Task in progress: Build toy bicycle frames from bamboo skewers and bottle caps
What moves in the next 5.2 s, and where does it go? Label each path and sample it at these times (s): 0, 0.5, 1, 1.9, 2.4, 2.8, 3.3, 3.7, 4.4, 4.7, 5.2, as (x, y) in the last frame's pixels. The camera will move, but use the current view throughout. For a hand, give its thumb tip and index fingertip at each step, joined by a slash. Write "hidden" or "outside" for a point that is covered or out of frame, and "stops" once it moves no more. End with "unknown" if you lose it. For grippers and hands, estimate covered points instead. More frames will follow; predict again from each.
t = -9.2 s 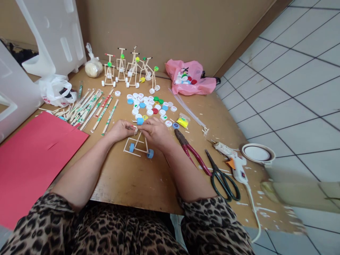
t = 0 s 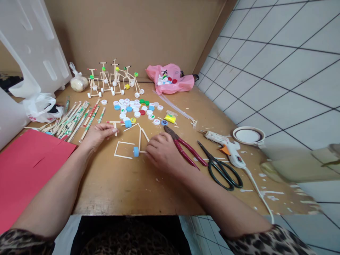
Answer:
T-shaped bamboo handlebar with red tips: (115, 125) (119, 133) (121, 133) (122, 136) (123, 138) (124, 138) stops
bamboo axle frame with two blue cap wheels: (144, 147) (152, 137) (153, 137) stops
left hand: (122, 131)/(117, 130) (123, 140)/(120, 139) (125, 140)/(120, 138) (126, 142)/(123, 141) (130, 143)/(125, 143) (129, 144)/(125, 143) stops
right hand: (145, 148)/(149, 152) (153, 140)/(150, 140) (126, 129)/(122, 130) (125, 133)/(121, 136) (126, 135)/(122, 138) (127, 135)/(123, 140) stops

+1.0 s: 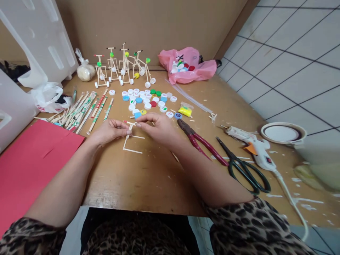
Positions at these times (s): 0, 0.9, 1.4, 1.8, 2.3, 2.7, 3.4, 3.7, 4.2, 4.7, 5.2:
T-shaped bamboo handlebar with red tips: (131, 127) (131, 130) (132, 132) stops
left hand: (135, 135)/(129, 132) (136, 137)/(132, 135) (140, 138)/(134, 137) (138, 139)/(134, 138) (138, 138)/(135, 139) (136, 139)/(136, 139) (137, 139)/(134, 140) stops
right hand: (136, 122)/(132, 123) (135, 127)/(130, 130) (136, 129)/(131, 132) (136, 129)/(132, 134) (135, 130)/(132, 134) stops

